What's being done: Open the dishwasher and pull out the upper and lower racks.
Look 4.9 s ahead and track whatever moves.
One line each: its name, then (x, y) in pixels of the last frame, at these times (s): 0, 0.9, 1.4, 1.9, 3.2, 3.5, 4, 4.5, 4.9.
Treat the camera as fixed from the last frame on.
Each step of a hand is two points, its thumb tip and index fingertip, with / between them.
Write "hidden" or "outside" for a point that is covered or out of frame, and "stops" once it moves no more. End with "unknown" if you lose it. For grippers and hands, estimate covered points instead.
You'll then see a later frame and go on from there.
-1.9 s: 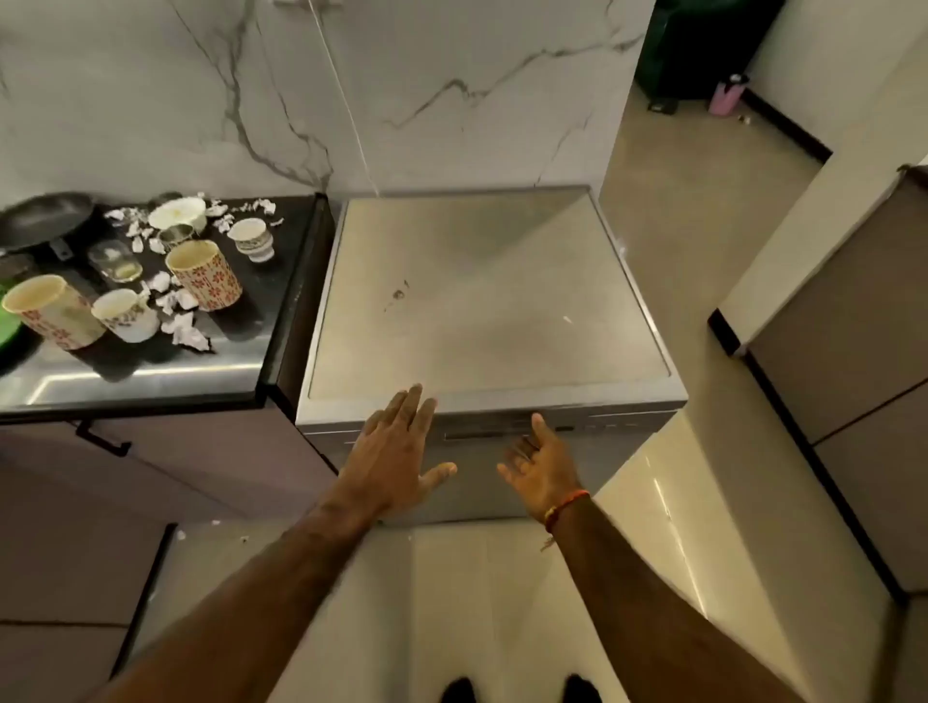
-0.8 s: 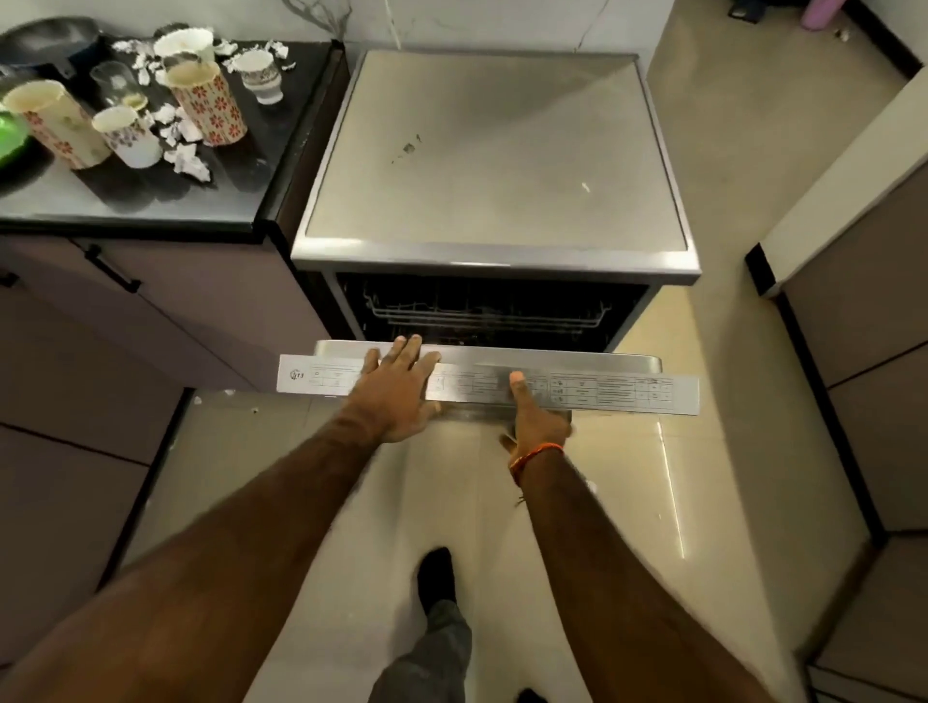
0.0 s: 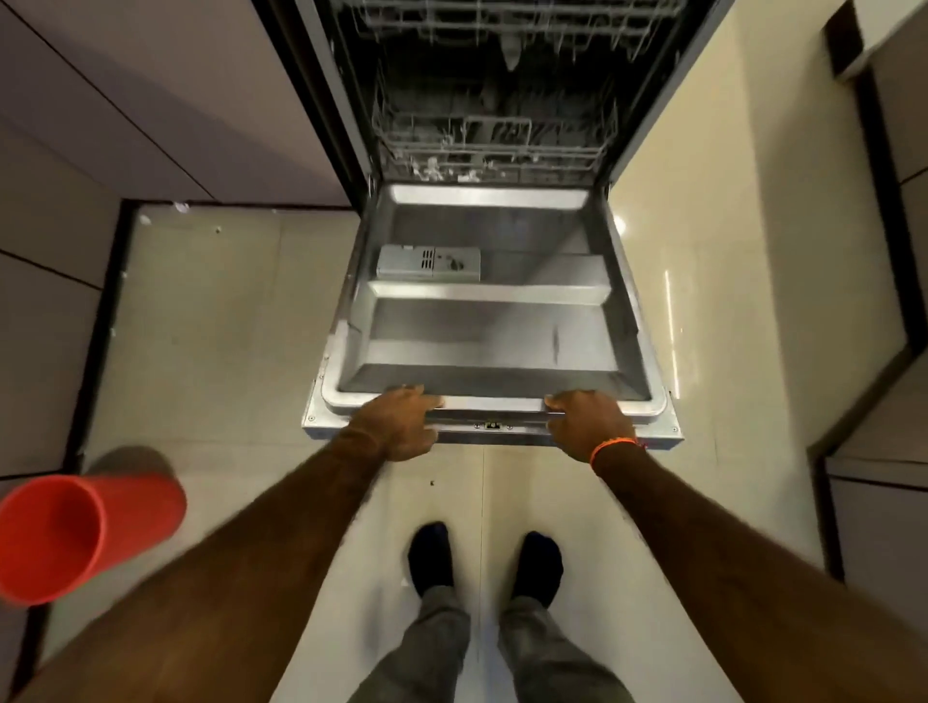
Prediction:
dishwasher door: (490, 312) (484, 337) stops
lower wire dishwasher rack: (493, 138) (493, 138) (493, 138) (493, 122) (486, 277) (484, 277) (486, 306) stops
upper wire dishwasher rack: (508, 17) (508, 17) (508, 17) (508, 17) (508, 17) (508, 17) (508, 17) outside (507, 40)
left hand: (436, 432)/(441, 396) (455, 422)/(448, 379) (465, 259)/(446, 207) (437, 176)/(437, 126) (415, 386)/(432, 385) (429, 383)/(437, 355) (443, 174)/(439, 110) (420, 40)/outside (411, 91)/(434, 96)
right hand: (554, 422)/(549, 410) (531, 429)/(536, 400) (584, 241)/(585, 205) (558, 173)/(550, 141) (562, 395)/(551, 395) (553, 371)/(541, 360) (587, 159)/(576, 91) (594, 24)/outside (621, 105)/(598, 98)

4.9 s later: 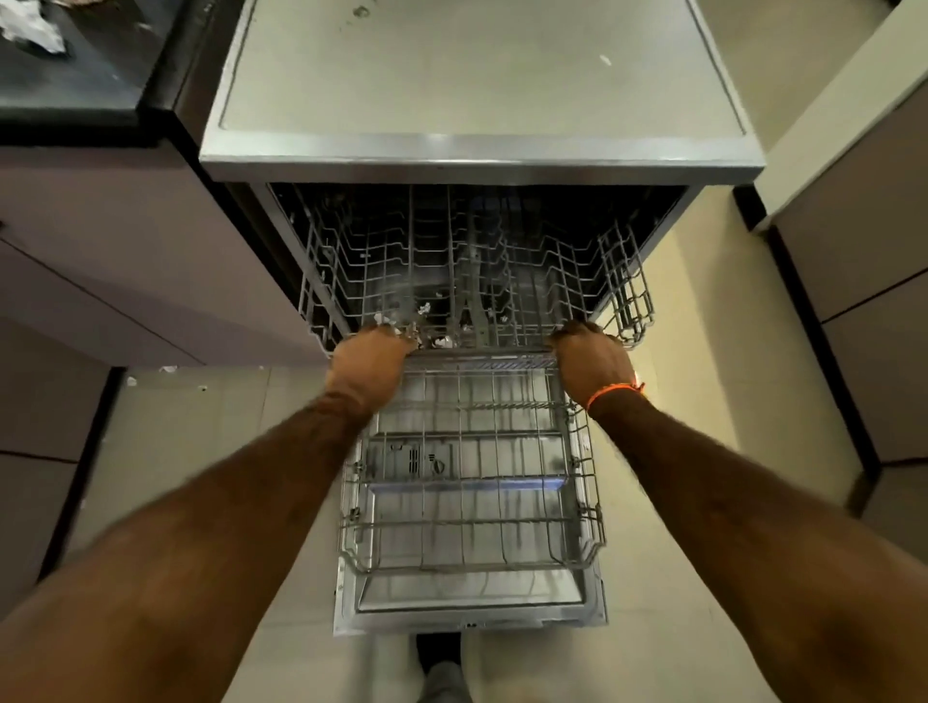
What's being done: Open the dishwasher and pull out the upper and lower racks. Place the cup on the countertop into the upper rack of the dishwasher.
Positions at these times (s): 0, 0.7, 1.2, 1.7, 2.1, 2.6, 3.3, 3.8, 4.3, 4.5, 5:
upper wire dishwasher rack: (473, 275) (479, 333) (476, 387) (481, 377) stops
left hand: (393, 349)/(413, 344) (385, 499)/(411, 479) (380, 593)/(400, 565) outside/(252, 628) outside outside outside outside outside outside outside
right hand: (572, 354)/(553, 342) (591, 496)/(571, 474) (600, 598)/(571, 564) (520, 664)/(499, 601) (115, 649)/(130, 535) outside outside outside outside outside outside

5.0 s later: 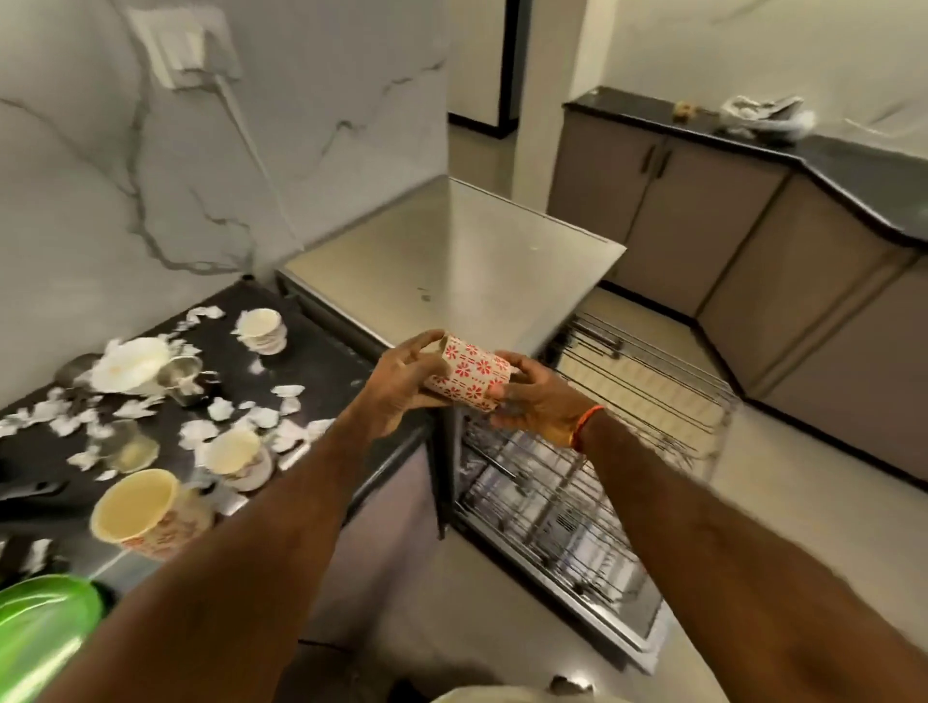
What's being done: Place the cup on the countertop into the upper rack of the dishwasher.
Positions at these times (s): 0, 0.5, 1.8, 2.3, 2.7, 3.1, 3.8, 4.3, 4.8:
tall cream mug with red flowers: (470, 374) (658, 458) (629, 523) stops
tall cream mug with red flowers: (149, 515) (149, 515) (149, 515) (149, 515) (149, 515) (169, 508) (300, 486) (556, 418) (602, 458)
left hand: (452, 371)/(449, 339) (647, 435)/(643, 438) (634, 453)/(624, 462) (476, 435)/(458, 422) (223, 488)/(196, 470) (176, 534)/(115, 487) (306, 499)/(275, 480) (540, 414)/(528, 406) (595, 438)/(597, 450)
right hand: (489, 398)/(491, 364) (664, 467)/(688, 447) (644, 501)/(655, 477) (512, 456)/(499, 437) (283, 489)/(265, 471) (187, 512)/(166, 485) (332, 531)/(323, 465) (578, 439)/(582, 415) (591, 455)/(626, 456)

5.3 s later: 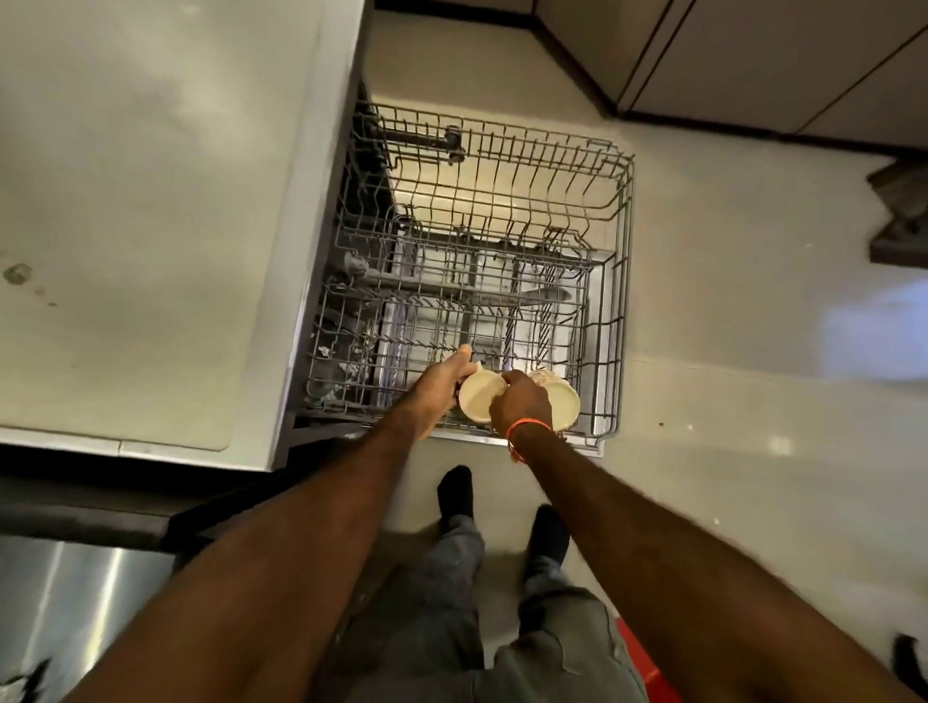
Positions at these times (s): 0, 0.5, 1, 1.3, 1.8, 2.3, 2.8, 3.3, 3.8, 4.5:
small white floral cup: outside outside outside outside outside outside (302, 529) (434, 392) (404, 379) hidden
left hand: (469, 348)/(478, 366) (466, 361)/(460, 359) (316, 550)/(286, 501) outside outside outside (270, 592)/(277, 546) (388, 384)/(403, 385) (378, 329)/(405, 352) (408, 373)/(415, 389)
right hand: (498, 398)/(503, 381) (499, 394)/(504, 362) (365, 487)/(350, 454) outside outside outside (381, 569)/(338, 484) (430, 417)/(450, 368) (412, 395)/(408, 376) (445, 386)/(432, 358)

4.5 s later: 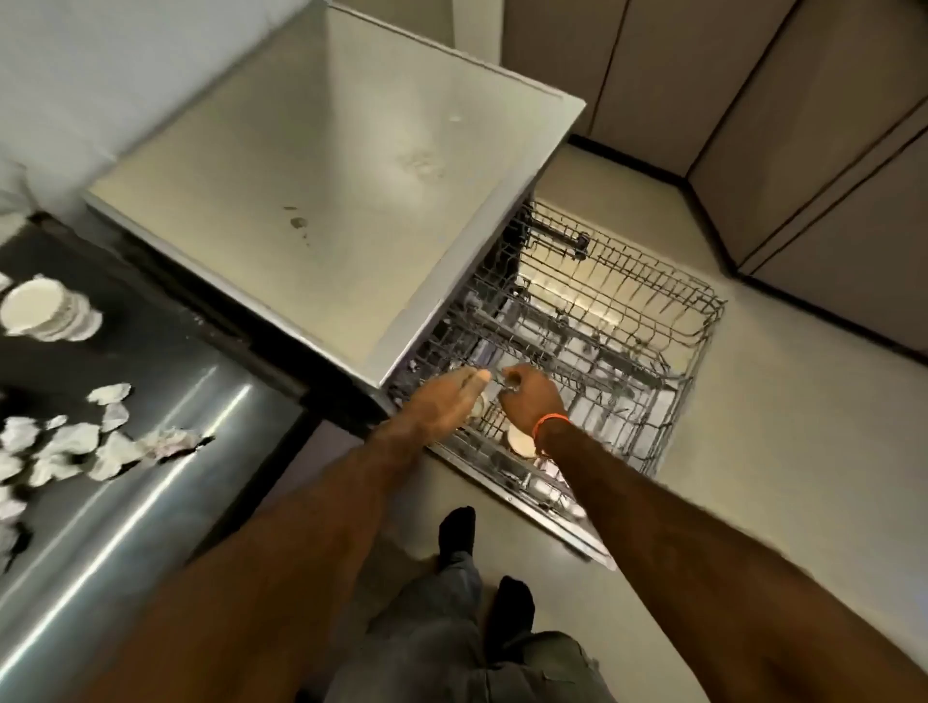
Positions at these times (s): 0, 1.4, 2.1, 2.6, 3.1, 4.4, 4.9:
white teacup with dark patterned band: (46, 312) (45, 311) (96, 310) (387, 324) (620, 382) (571, 398) (571, 398)
left hand: (490, 368)/(486, 389) (18, 351)/outside (59, 331)/(41, 300) (357, 337)/(334, 319) (621, 359)/(614, 382) (589, 340)/(579, 364) (514, 344)/(515, 364)
right hand: (507, 398)/(505, 377) (53, 329)/(41, 289) (93, 344)/(94, 293) (383, 364)/(406, 318) (603, 387)/(638, 371) (596, 396)/(606, 388) (540, 363)/(539, 356)

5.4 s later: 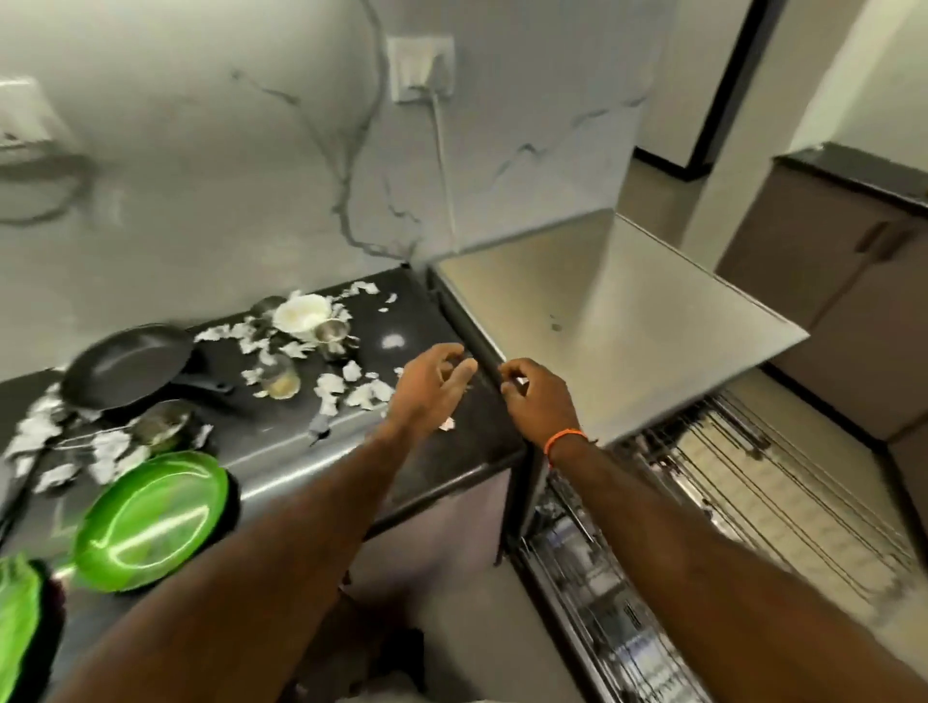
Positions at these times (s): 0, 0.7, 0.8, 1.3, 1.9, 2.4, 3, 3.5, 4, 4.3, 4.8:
small steel cup with handle: (334, 338) (336, 333) (338, 335) (399, 331) (658, 435) (717, 514) (683, 521) (691, 520) (684, 518) (688, 514) hidden
left hand: (474, 362)/(463, 353) (333, 348)/(322, 314) (336, 346)/(326, 313) (398, 330)/(376, 306) (652, 427)/(648, 423) (709, 493)/(721, 498) (696, 502)/(693, 518) (704, 499)/(701, 515) (696, 492)/(690, 519) (700, 479)/(696, 499) (638, 448)/(635, 424)
right hand: (506, 390)/(500, 374) (359, 347)/(350, 325) (361, 348)/(348, 327) (406, 368)/(414, 334) (649, 473)/(673, 438) (714, 529)/(736, 512) (679, 527)/(684, 518) (683, 523)/(683, 522) (678, 532)/(679, 534) (692, 524)/(703, 522) (654, 458)/(647, 439)

